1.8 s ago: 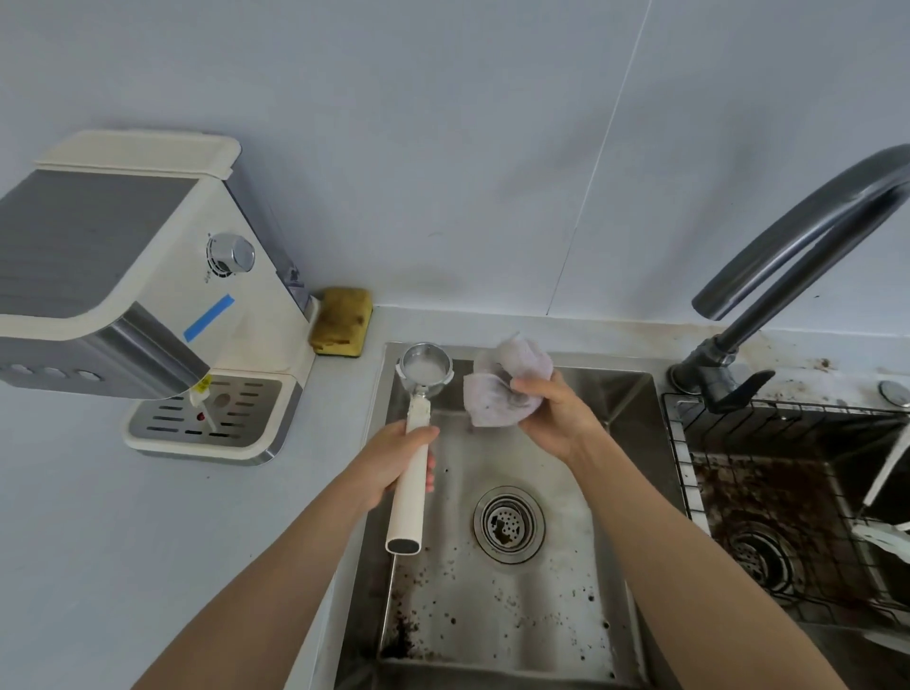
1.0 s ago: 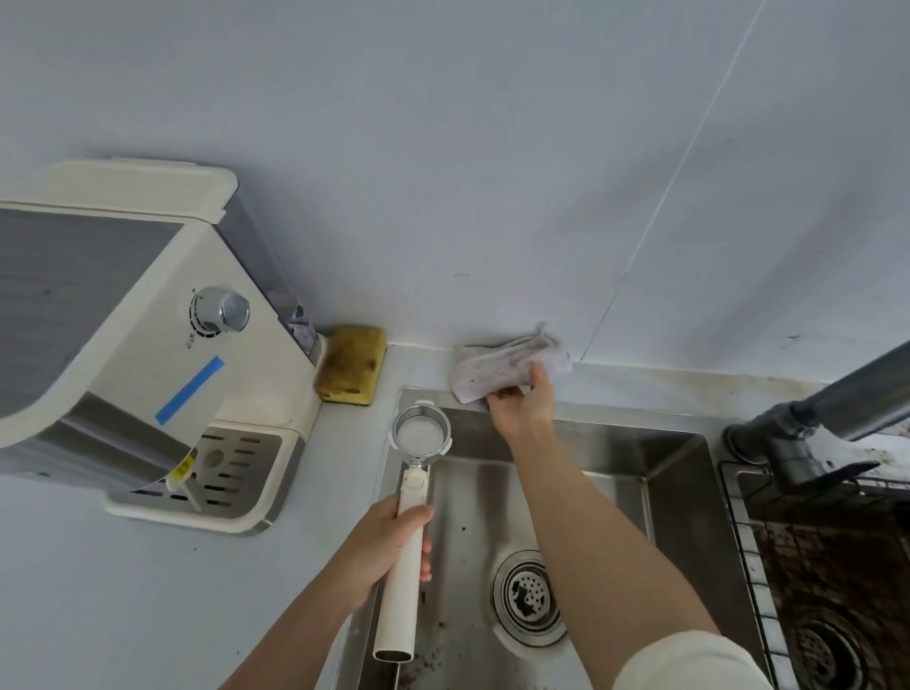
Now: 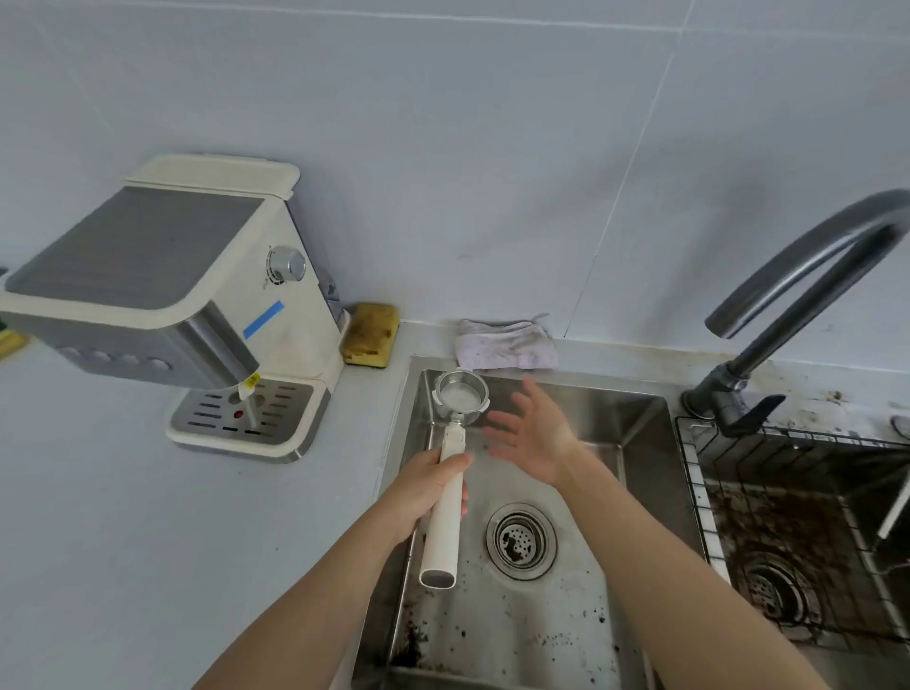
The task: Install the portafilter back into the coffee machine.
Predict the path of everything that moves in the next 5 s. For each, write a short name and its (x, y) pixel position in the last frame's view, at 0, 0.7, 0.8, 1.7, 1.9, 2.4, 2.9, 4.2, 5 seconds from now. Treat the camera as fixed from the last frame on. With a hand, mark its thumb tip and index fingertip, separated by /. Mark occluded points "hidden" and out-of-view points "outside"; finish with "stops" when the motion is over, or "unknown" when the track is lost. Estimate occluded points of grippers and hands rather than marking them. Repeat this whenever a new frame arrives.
portafilter with cream handle: (449, 462) (354, 527) (322, 529) (108, 450) (124, 423) (141, 391) (142, 381) (147, 358) (139, 367)
left hand: (474, 457)/(466, 470) (380, 565)/(381, 549) (339, 568)/(343, 551) (52, 482)/(68, 458) (71, 444)/(90, 421) (93, 398)/(110, 381) (100, 387)/(116, 374) (133, 358)/(145, 350) (121, 369)/(139, 350)
right hand: (517, 377)/(508, 392) (352, 498)/(351, 491) (321, 500)/(324, 488) (96, 439)/(127, 412) (110, 417)/(136, 391) (76, 425)/(79, 427) (155, 286)/(193, 288) (181, 286)/(216, 270) (165, 279)/(213, 289)

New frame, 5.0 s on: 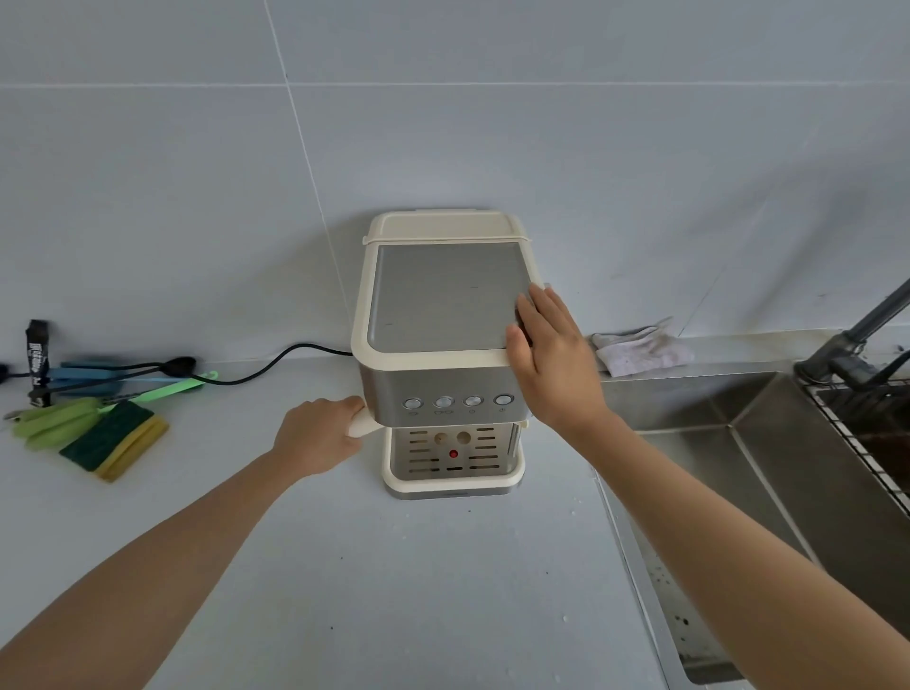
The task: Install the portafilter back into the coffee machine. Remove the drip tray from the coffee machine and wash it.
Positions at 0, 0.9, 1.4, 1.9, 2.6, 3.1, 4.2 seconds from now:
portafilter with cream handle: (364, 423) (371, 445) (406, 464) (430, 465) (442, 461) (443, 461) (438, 488)
left hand: (353, 427)/(356, 407) (365, 472)/(377, 447) (398, 493)/(405, 472) (423, 498)/(421, 477) (443, 502)/(426, 473) (449, 489)/(428, 466) (429, 504)/(394, 442)
right hand: (517, 320)/(519, 327) (517, 319)/(519, 327) (520, 318)/(520, 330) (521, 320)/(519, 331) (522, 326)/(527, 322) (506, 328)/(524, 321) (498, 486)/(525, 422)

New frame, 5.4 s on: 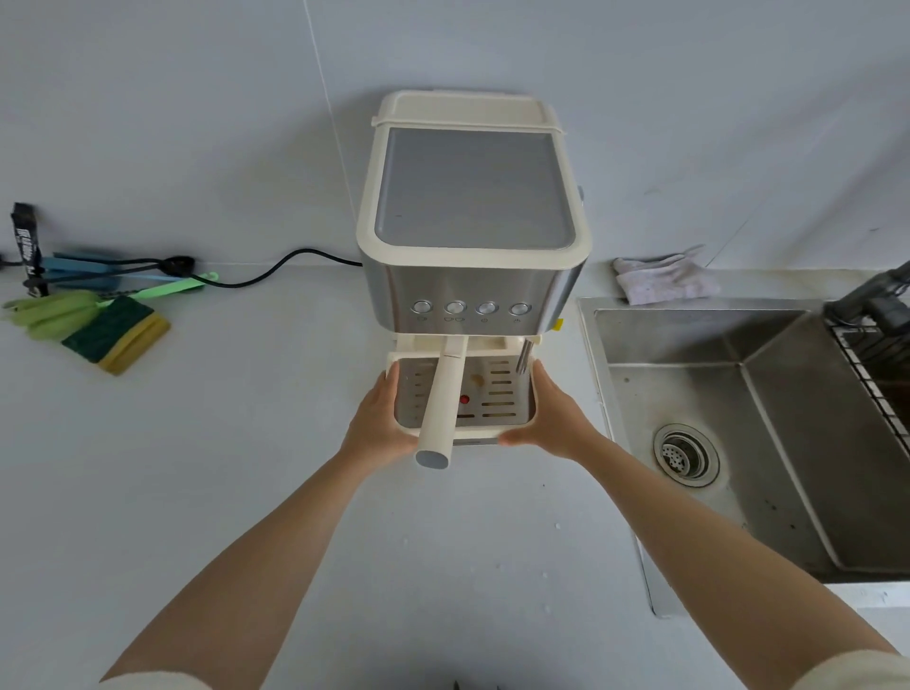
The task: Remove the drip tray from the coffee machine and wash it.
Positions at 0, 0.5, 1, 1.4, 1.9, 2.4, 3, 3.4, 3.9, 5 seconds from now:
cream drip tray with red float: (465, 400) (478, 487) (508, 555) (530, 594) (525, 607) stops
slotted metal drip grate: (466, 391) (479, 477) (507, 538) (524, 571) (526, 574) (521, 567) (504, 543) (410, 525) (339, 570) (315, 567)
left hand: (438, 435)/(397, 358) (446, 539)/(411, 440) (479, 603)/(443, 489) (499, 650)/(451, 527) (509, 628)/(482, 542) (518, 616)/(510, 547) (504, 598)/(491, 529) (403, 581)/(381, 530) (324, 625)/(314, 561) (439, 647)/(387, 524)
right hand: (494, 438)/(507, 368) (511, 536)/(525, 447) (541, 609)/(563, 504) (565, 648)/(578, 534) (566, 619)/(573, 527) (541, 614)/(527, 552) (518, 602)/(508, 538) (433, 588)/(418, 528) (360, 626)/(342, 558) (474, 596)/(491, 487)

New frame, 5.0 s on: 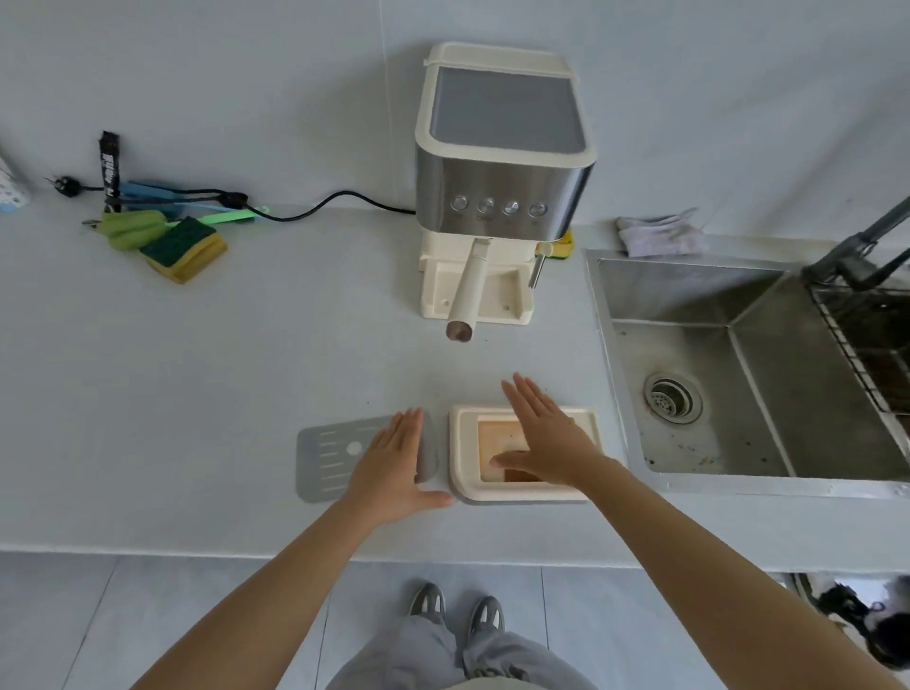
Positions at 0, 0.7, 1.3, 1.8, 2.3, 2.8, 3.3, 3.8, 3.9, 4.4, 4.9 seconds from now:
cream drip tray with red float: (515, 455) (527, 453) (580, 415) (684, 351) (768, 318) (761, 304) (747, 305) (740, 312) (740, 315) (747, 333) (750, 336)
left hand: (455, 491)/(415, 398) (488, 511)/(463, 421) (536, 461)/(521, 368) (641, 377)/(621, 297) (723, 343)/(688, 278) (725, 316)/(690, 270) (724, 299)/(689, 268) (725, 282)/(666, 290) (723, 282)/(663, 303) (728, 291)/(686, 314) (723, 293)/(679, 329)
right hand: (486, 455)/(503, 373) (555, 510)/(597, 411) (606, 475)/(631, 391) (703, 409)/(718, 348) (784, 368)/(781, 317) (780, 345)/(764, 313) (759, 345)/(741, 335) (759, 326)/(729, 352) (754, 325)/(733, 353) (761, 326)/(742, 361) (769, 325)/(745, 363)

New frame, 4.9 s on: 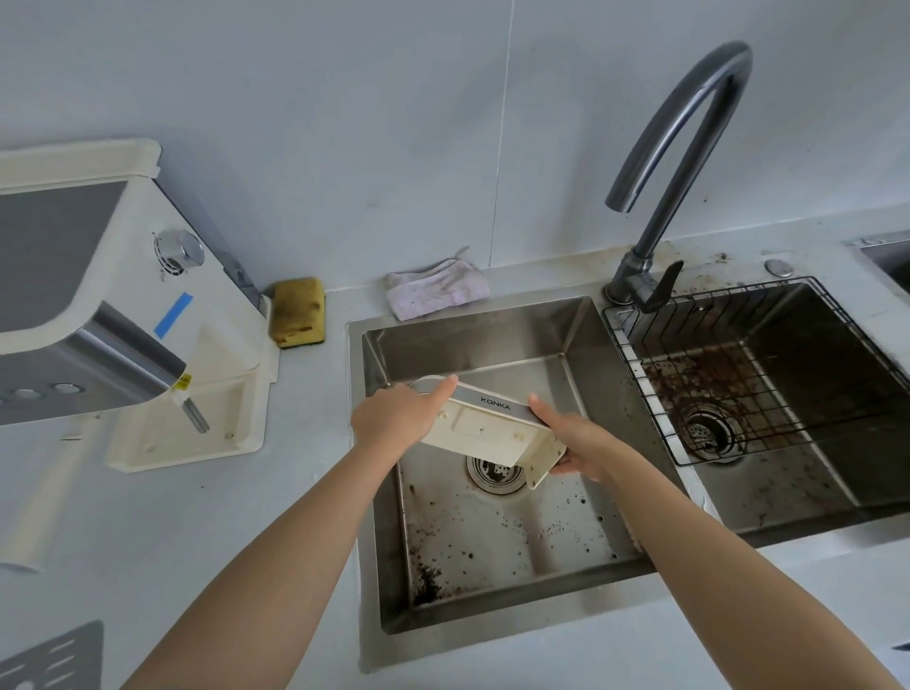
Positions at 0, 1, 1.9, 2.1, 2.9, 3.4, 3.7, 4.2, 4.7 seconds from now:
cream drip tray with red float: (486, 427) (470, 392) (524, 360) (530, 353) (524, 351) (523, 353) (526, 352) stops
left hand: (453, 377)/(411, 431) (433, 438)/(376, 358) (469, 367)/(469, 357) (477, 359)/(476, 350) (467, 358)/(470, 349) (469, 360)/(469, 351) (470, 358)/(471, 350) (475, 352)/(483, 344) (471, 350)/(479, 346)
right hand: (524, 396)/(519, 438) (535, 400)/(529, 378) (668, 269)/(661, 291) (661, 245)/(640, 260) (650, 278)/(653, 268) (655, 281)/(656, 273) (652, 281)/(654, 274) (595, 292)/(582, 308) (591, 291)/(580, 307)

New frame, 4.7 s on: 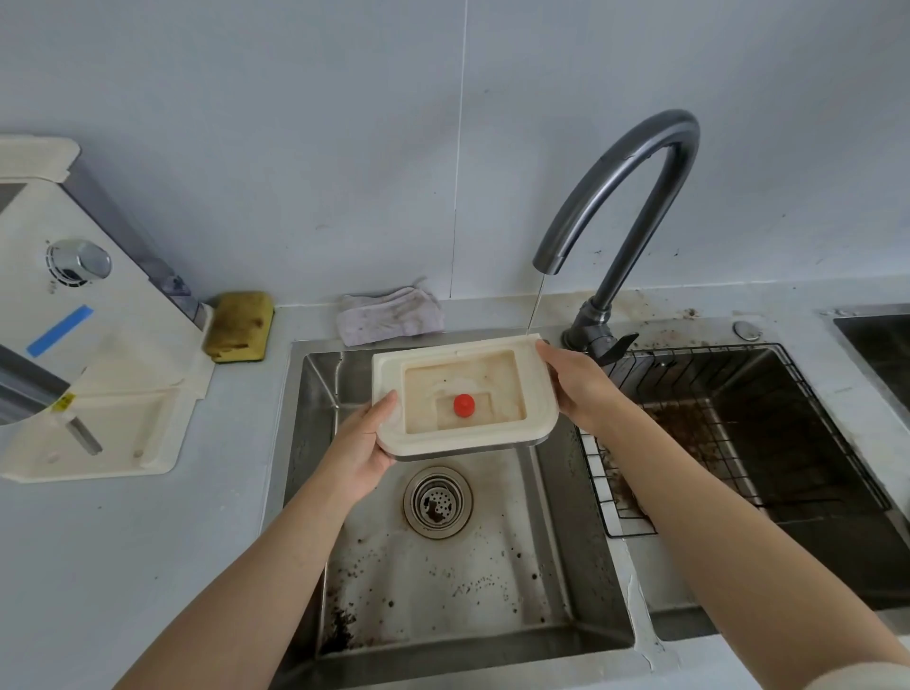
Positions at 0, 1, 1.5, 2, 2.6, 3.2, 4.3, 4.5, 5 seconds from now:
cream drip tray with red float: (464, 396) (544, 394) (582, 379) (596, 367) (578, 331) (533, 317) (482, 296) (487, 302) (474, 340)
left hand: (399, 392)/(412, 387) (479, 391)/(485, 395) (512, 370)/(516, 376) (522, 354)/(529, 362) (503, 323)/(502, 310) (465, 318)/(453, 290) (462, 298)/(439, 251) (463, 318)/(439, 268) (432, 310)/(415, 298)
right hand: (533, 342)/(520, 358) (619, 342)/(605, 364) (664, 331)/(650, 348) (686, 321)/(668, 337) (677, 289)/(658, 282) (628, 281)/(601, 272) (555, 299)/(530, 289) (560, 299)/(536, 289) (550, 323)/(528, 330)

